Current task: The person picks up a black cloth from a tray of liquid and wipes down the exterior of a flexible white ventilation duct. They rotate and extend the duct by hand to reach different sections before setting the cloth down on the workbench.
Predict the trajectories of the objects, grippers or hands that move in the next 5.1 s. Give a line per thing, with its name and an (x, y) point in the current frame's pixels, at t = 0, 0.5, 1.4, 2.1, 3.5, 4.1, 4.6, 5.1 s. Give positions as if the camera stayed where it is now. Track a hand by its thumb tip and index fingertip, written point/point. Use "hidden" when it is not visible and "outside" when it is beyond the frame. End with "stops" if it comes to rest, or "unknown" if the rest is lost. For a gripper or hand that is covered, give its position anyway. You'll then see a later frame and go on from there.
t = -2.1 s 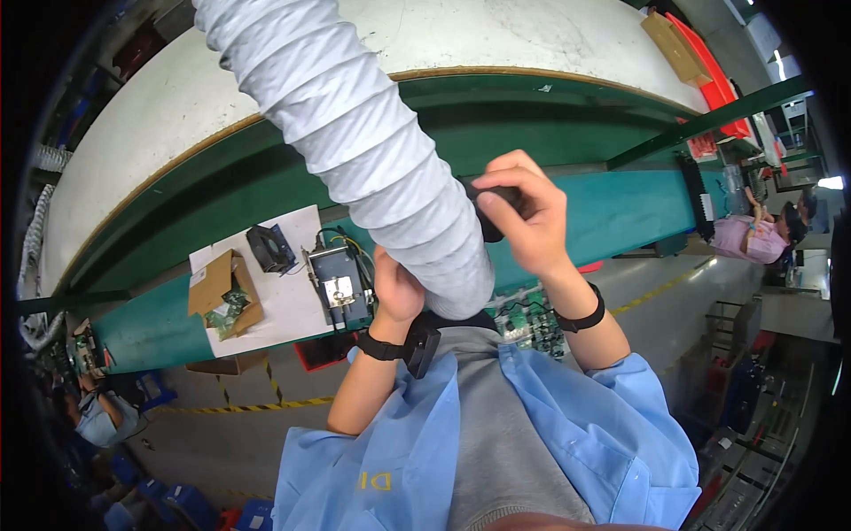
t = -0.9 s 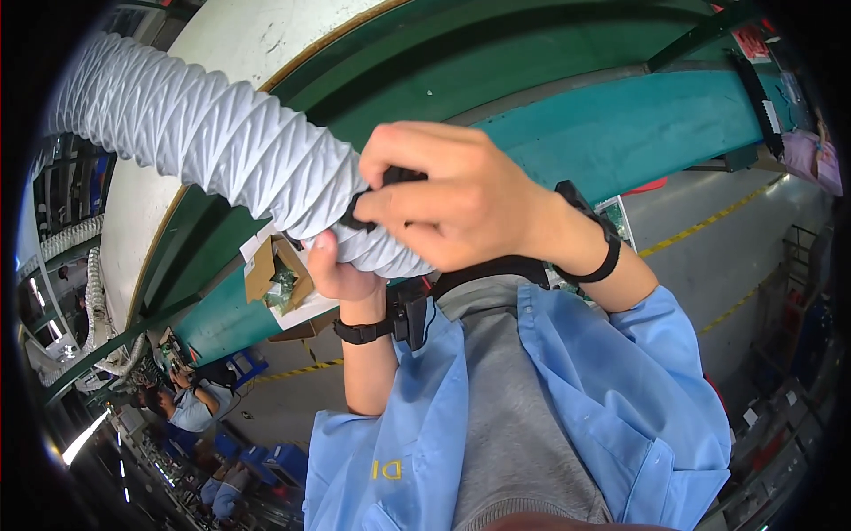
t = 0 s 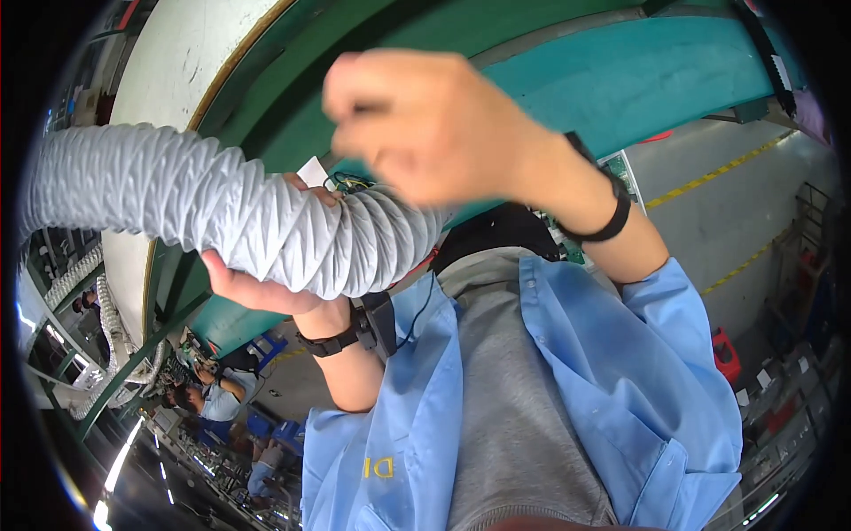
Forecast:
white flexible ventilation duct: (213, 199) (184, 147) (232, 197) (208, 189) (197, 184) (234, 199) (235, 158) (255, 145)
black cloth: (370, 109) (376, 107) (387, 103) (329, 201) hidden (432, 96) (451, 143) (486, 149)
left hand: (208, 263)/(258, 172) (213, 202)/(244, 162) (185, 231)/(235, 163) (206, 267)/(211, 175) (176, 255)/(222, 169) (185, 264)/(247, 161) (159, 218)/(209, 129) (137, 213)/(198, 80)
right hand: (346, 188)/(363, 176) (315, 216)/(316, 214) (375, 113)/(361, 107) (348, 182)/(328, 164) (364, 223)/(357, 209) (392, 134)/(383, 115) (430, 242)/(406, 126) (464, 228)/(438, 143)

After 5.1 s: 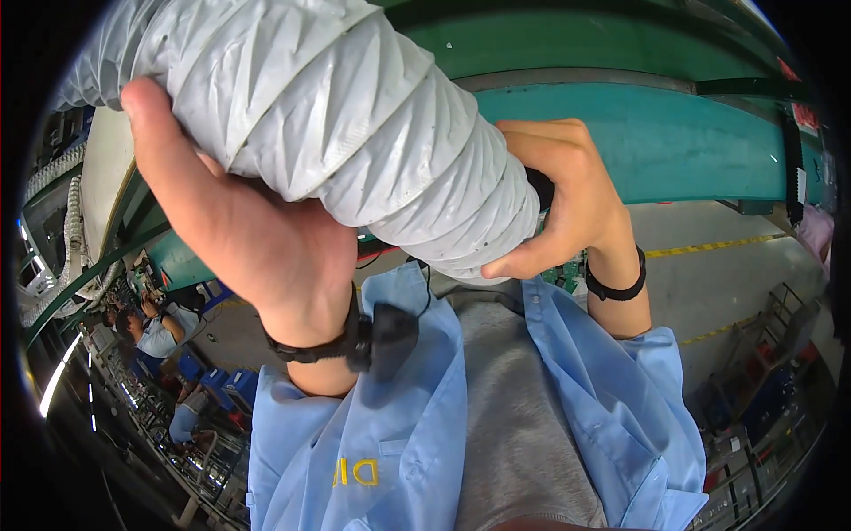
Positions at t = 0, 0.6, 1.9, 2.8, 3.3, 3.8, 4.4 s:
white flexible ventilation duct: (312, 93) (335, 100) (312, 94) (347, 72) (364, 64) (344, 73) (330, 68)
black cloth: (540, 189) hidden (537, 188) (549, 172) (551, 172) (537, 180) (532, 191)
left hand: (130, 139)/outside (132, 96)/outside (319, 198)/(268, 90) (269, 163)/(292, 78) (293, 156)/(314, 60) (359, 135)/(297, 57) (335, 144)/(289, 66)
right hand: (491, 258)/(493, 161) (514, 254)/(481, 178) (470, 258)/(493, 188) (489, 241)/(501, 171) (492, 240)/(507, 175) (468, 230)/(516, 176) (457, 248)/(510, 175)

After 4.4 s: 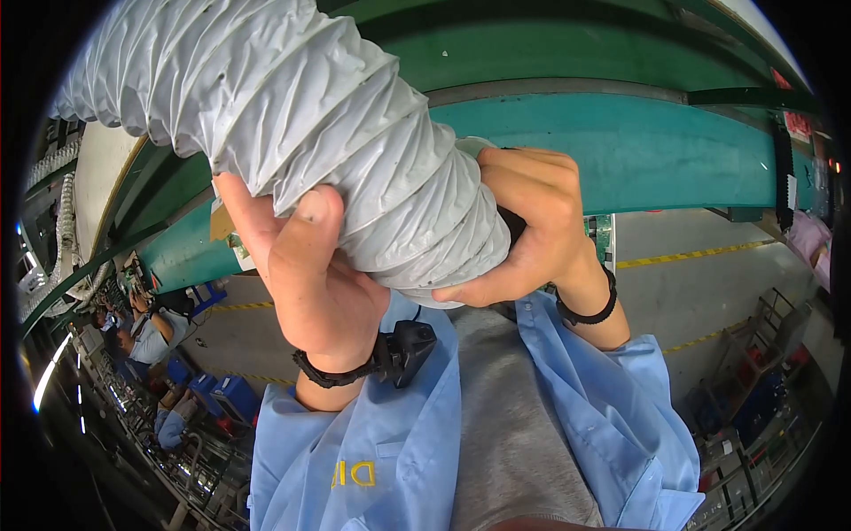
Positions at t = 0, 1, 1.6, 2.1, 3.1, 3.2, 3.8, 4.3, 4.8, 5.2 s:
white flexible ventilation duct: (293, 100) (282, 103) (276, 152) (265, 152) (254, 159) (255, 162) (203, 224) (223, 147) (230, 182) (253, 110)
black cloth: (512, 226) (497, 209) (554, 245) (371, 293) (516, 208) (467, 260) (460, 162) (314, 282) (459, 188) (338, 226)
left hand: (293, 195)/(252, 97) (232, 203)/(230, 163) (235, 243)/(327, 133) (236, 252)/(343, 192) (193, 255)/(293, 163) (199, 245)/(291, 149) (210, 263)/(275, 174) (244, 268)/(297, 179) (222, 272)/(258, 192) (233, 234)/(287, 155)
right hand: (431, 286)/(489, 208) (424, 256)/(476, 190) (577, 258)/(559, 178) (409, 310)/(450, 311) (475, 212)/(483, 209) (469, 267)/(492, 268) (456, 177)/(453, 166) (382, 276)/(389, 289) (430, 225)/(416, 239) (433, 229)/(427, 229)

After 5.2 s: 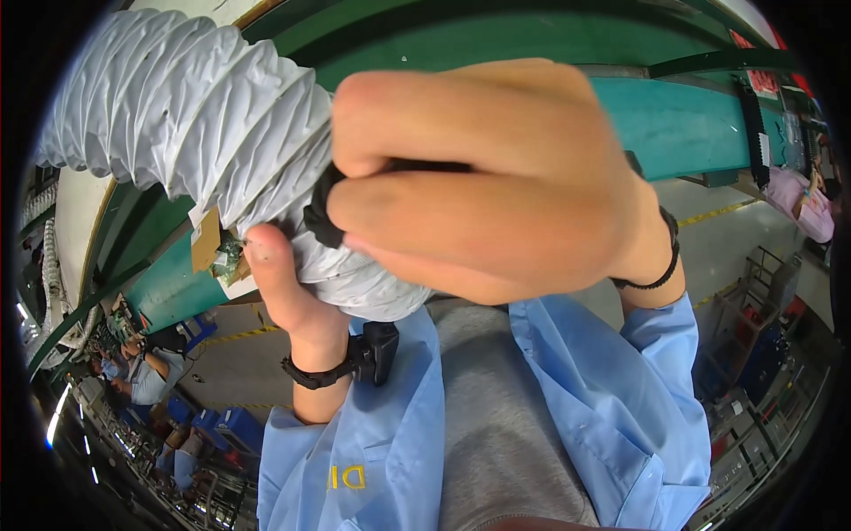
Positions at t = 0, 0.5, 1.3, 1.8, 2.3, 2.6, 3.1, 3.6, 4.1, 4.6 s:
white flexible ventilation duct: (233, 119) (263, 109) (291, 133) (306, 132) (313, 120) (301, 127) (240, 148) (289, 123) (285, 115) (251, 151)
black cloth: (327, 207) (395, 145) (349, 204) (368, 155) (372, 136) (393, 125) (365, 224) (284, 218) (377, 221) (389, 263)
left hand: (224, 238)/(267, 162) (265, 198)/(297, 142) (373, 251)/(319, 167) (401, 261)/(296, 172) (423, 271)/(288, 163) (421, 279)/(282, 156) (318, 248)/(264, 159) (401, 248)/(309, 172) (339, 270)/(276, 190) (306, 269)/(255, 181)
right hand: (417, 202)/(412, 196) (440, 167)/(445, 142) (393, 205)/(357, 210) (374, 152)/(334, 148) (350, 133)/(338, 124) (367, 121)/(348, 107) (360, 223)/(335, 218) (323, 226)/(291, 225) (373, 207)/(343, 208) (382, 259)/(365, 251)

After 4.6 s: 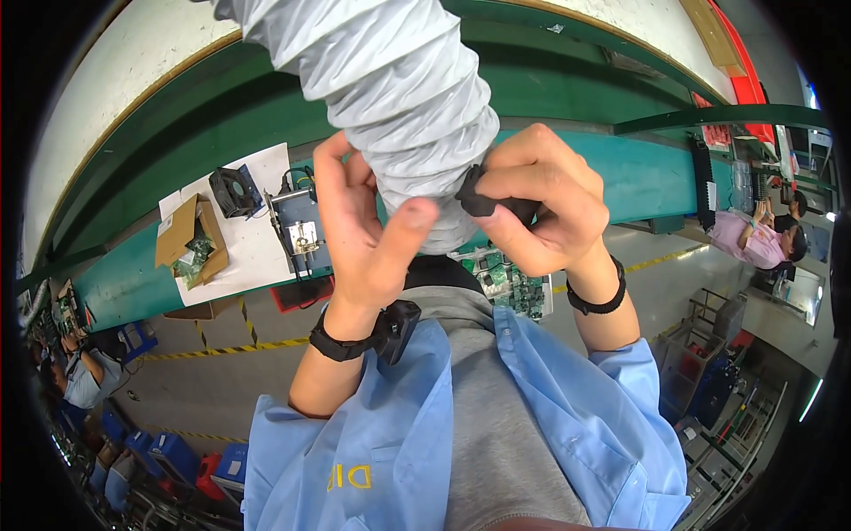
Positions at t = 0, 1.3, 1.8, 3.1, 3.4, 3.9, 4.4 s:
white flexible ventilation duct: (399, 86) (345, 73) outside outside outside (281, 15) (275, 26)
black cloth: (495, 199) (536, 124) (365, 155) hidden (507, 72) (533, 93) (521, 165)
left hand: (421, 193)/(365, 119) (416, 223)/(366, 131) (429, 172)/(374, 92) (298, 109)/(328, 77) (302, 134)/(336, 90) (350, 164)/(351, 110) (282, 150)/(278, 132)
right hand: (480, 202)/(487, 183) (517, 121)/(517, 90) (436, 195)/(418, 158) (377, 129)/(386, 99) (436, 174)/(451, 158) (512, 60)/(522, 55) (578, 110)/(570, 119)

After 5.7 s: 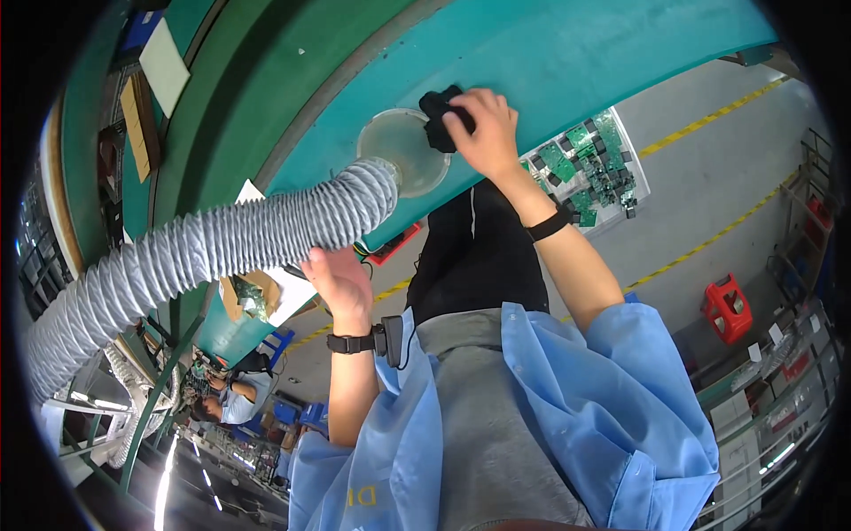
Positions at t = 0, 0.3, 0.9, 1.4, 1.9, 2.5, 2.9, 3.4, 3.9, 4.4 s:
white flexible ventilation duct: (199, 248) (225, 205) (236, 144) (227, 139) (228, 135) (222, 138) (221, 146) (306, 166) (289, 188) (340, 210)
black cloth: (445, 117) (453, 118) (404, 184) (390, 177) (395, 170) (404, 183) (414, 122) (430, 118) (447, 126) (475, 81)
left hand: (314, 250)/(299, 215) (264, 233)/(288, 198) (253, 172)/(300, 149) (262, 152)/(297, 135) (261, 152)/(293, 135) (272, 152)/(303, 132) (268, 145)/(302, 119) (398, 214)/(393, 150) (368, 156)/(353, 100) (379, 163)/(359, 124)
right hand: (451, 119)/(458, 95) (454, 143)/(451, 108) (420, 209)/(401, 183) (394, 199)/(392, 183) (377, 193)/(401, 189) (387, 190)/(407, 186) (404, 125)/(415, 131) (425, 127)/(425, 123) (455, 127)/(452, 117) (481, 78)/(477, 74)

